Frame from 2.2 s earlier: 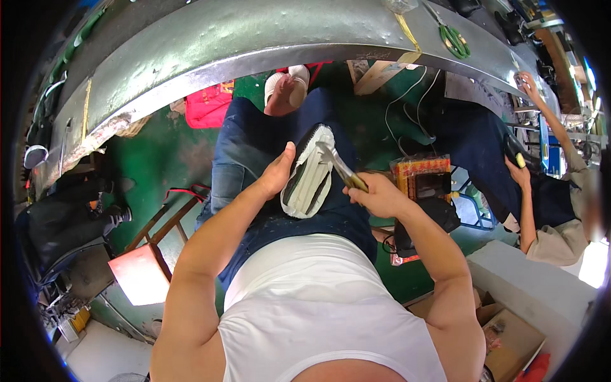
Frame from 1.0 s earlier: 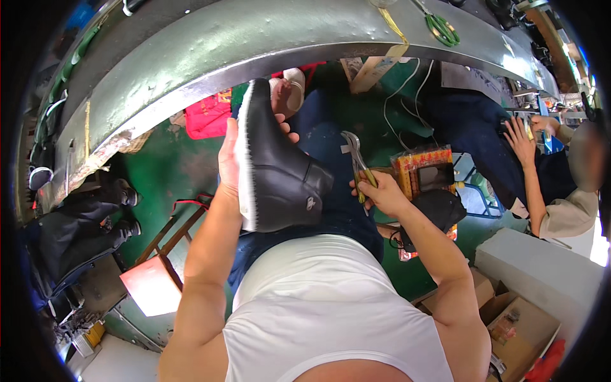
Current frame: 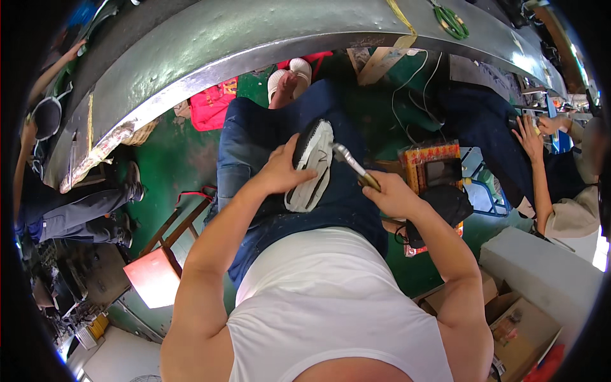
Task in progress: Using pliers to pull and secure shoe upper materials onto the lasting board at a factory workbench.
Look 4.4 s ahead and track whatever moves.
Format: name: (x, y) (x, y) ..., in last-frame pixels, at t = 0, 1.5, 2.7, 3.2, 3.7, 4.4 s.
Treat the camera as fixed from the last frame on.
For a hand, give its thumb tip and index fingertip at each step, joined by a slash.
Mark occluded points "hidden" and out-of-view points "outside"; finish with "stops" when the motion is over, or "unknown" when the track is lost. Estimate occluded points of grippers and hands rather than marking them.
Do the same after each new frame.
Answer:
metal lasting pliers with yellowish handles: (355, 166) (346, 164) (359, 144) (336, 146) (350, 138) (327, 145)
black ankle boot with white lasting board: (309, 166) (321, 162) (315, 159) (314, 158) (318, 160) (320, 159)
left hand: (311, 166)/(296, 137) (321, 176)/(303, 138) (307, 160)/(297, 128) (307, 162)/(293, 130) (312, 160)/(310, 132) (314, 161)/(291, 132)
right hand: (366, 187)/(364, 181) (363, 167)/(361, 156) (370, 158)/(372, 159) (354, 155)/(354, 147) (356, 153)/(362, 161) (338, 154)/(346, 155)

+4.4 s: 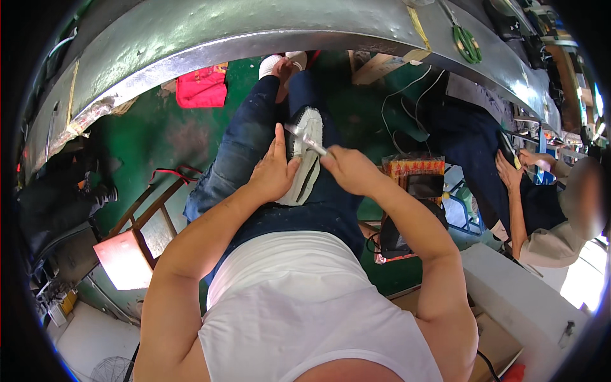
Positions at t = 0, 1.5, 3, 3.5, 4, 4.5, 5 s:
metal lasting pliers with yellowish handles: (313, 145) (354, 168) (306, 171) (314, 169) (322, 155) (305, 139) (295, 159)
black ankle boot with white lasting board: (303, 158) (283, 135) (291, 164) stops
left hand: (297, 159)/(277, 126) (222, 91)/(281, 90) (279, 167)/(277, 150) (268, 146)/(268, 136) (287, 162)/(290, 134) (291, 166)/(294, 137) (280, 170)/(264, 143)
right hand: (322, 157)/(330, 158) (360, 169)/(344, 180) (327, 189)/(330, 179) (328, 191)/(331, 177) (335, 173)/(339, 167) (312, 150)/(322, 149) (304, 174)/(314, 173)

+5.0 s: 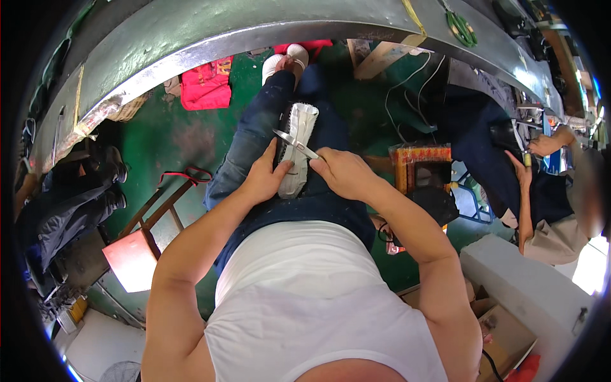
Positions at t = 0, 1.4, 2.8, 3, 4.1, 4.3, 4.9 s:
metal lasting pliers with yellowish handles: (302, 148) (316, 109) outside outside (356, 8) outside outside
black ankle boot with white lasting board: (297, 151) (288, 139) outside stops
left hand: (288, 161)/(270, 136) (281, 156)/(283, 121) outside outside outside outside unknown
right hand: (312, 162)/(321, 162) (302, 126)/(305, 130) (358, 2)/outside (359, 4)/outside (363, 19)/outside (361, 10)/outside (355, 6)/outside

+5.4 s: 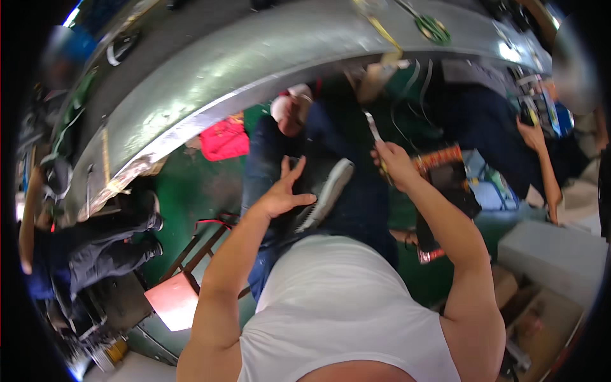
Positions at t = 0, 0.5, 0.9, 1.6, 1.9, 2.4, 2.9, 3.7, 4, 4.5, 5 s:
metal lasting pliers with yellowish handles: (377, 140) (360, 174) (333, 186) (313, 180) (317, 187) (317, 177) (347, 186) (345, 187) (340, 184) (342, 193) (333, 171)
black ankle boot with white lasting board: (317, 194) (321, 182) (303, 189) (288, 197) (293, 197) (291, 196) (311, 192) (336, 182) (335, 182) (328, 175) (323, 179)
left hand: (315, 200)/(302, 159) (325, 156)/(318, 132) (304, 176)/(291, 138) (279, 176)/(277, 151) (285, 170)/(280, 153) (287, 175)/(281, 154) (305, 213)/(300, 177) (335, 201)/(307, 179) (338, 202)/(311, 179) (304, 178)/(308, 178) (311, 180)/(302, 172)
right hand: (377, 142)/(372, 151) (361, 195)/(362, 193) (340, 208)/(332, 208) (321, 194)/(320, 183) (334, 206)/(337, 199) (327, 194)/(333, 191) (340, 202)/(343, 194) (371, 195)/(383, 193) (372, 193)/(376, 190) (353, 210)/(356, 202) (354, 178)/(352, 162)

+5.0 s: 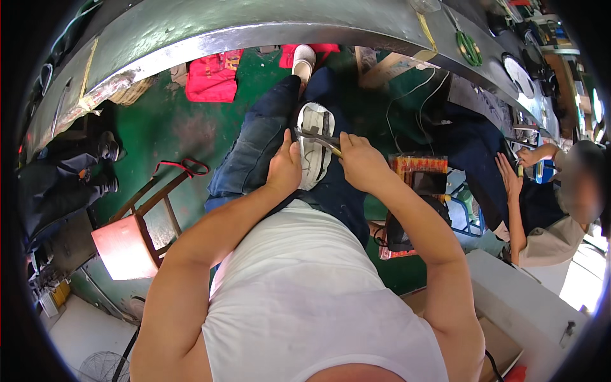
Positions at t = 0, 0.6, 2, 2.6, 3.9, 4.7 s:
metal lasting pliers with yellowish handles: (322, 140) (333, 122) (333, 157) (327, 142) (336, 168) (338, 155)
black ankle boot with white lasting board: (312, 145) (311, 146) (310, 151) (310, 132) (313, 149) (320, 153)
left hand: (294, 143)/(285, 133) (303, 154)/(306, 129) (303, 186)/(282, 132) (288, 154)/(282, 112) (292, 152)/(294, 140) (295, 148)/(298, 137)
right hand: (342, 154)/(344, 137) (340, 141)/(348, 143) (340, 172)/(339, 182) (331, 161)/(327, 170) (351, 193)/(347, 171) (367, 178)/(382, 175)

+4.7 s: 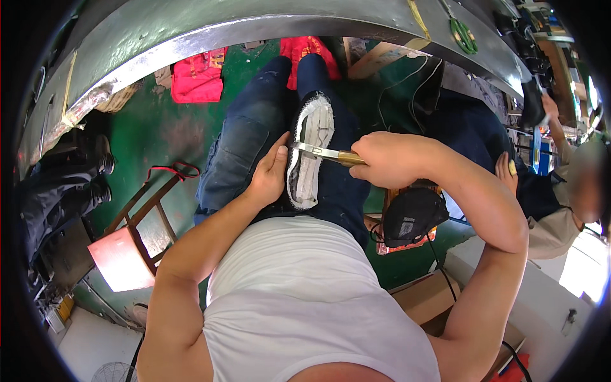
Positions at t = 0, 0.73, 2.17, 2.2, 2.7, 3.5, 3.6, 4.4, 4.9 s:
metal lasting pliers with yellowish handles: (327, 154) (327, 165) (330, 158) (333, 157) (346, 123) (323, 154) (322, 163) (344, 146) (340, 138)
left hand: (283, 147)/(286, 136) (283, 153)/(287, 137) (302, 152)/(307, 121) (302, 152)/(307, 121) (306, 150)/(315, 123) (309, 154)/(282, 120) (306, 168)/(281, 126) (305, 119)/(302, 111) (311, 123)/(311, 120)
right hand: (359, 177)/(375, 173) (347, 183)/(356, 175) (333, 175)/(323, 181) (342, 173)/(329, 181) (355, 138)/(347, 150) (334, 170)/(336, 166) (331, 178)/(338, 175) (351, 158)/(339, 169) (351, 165)/(349, 163)

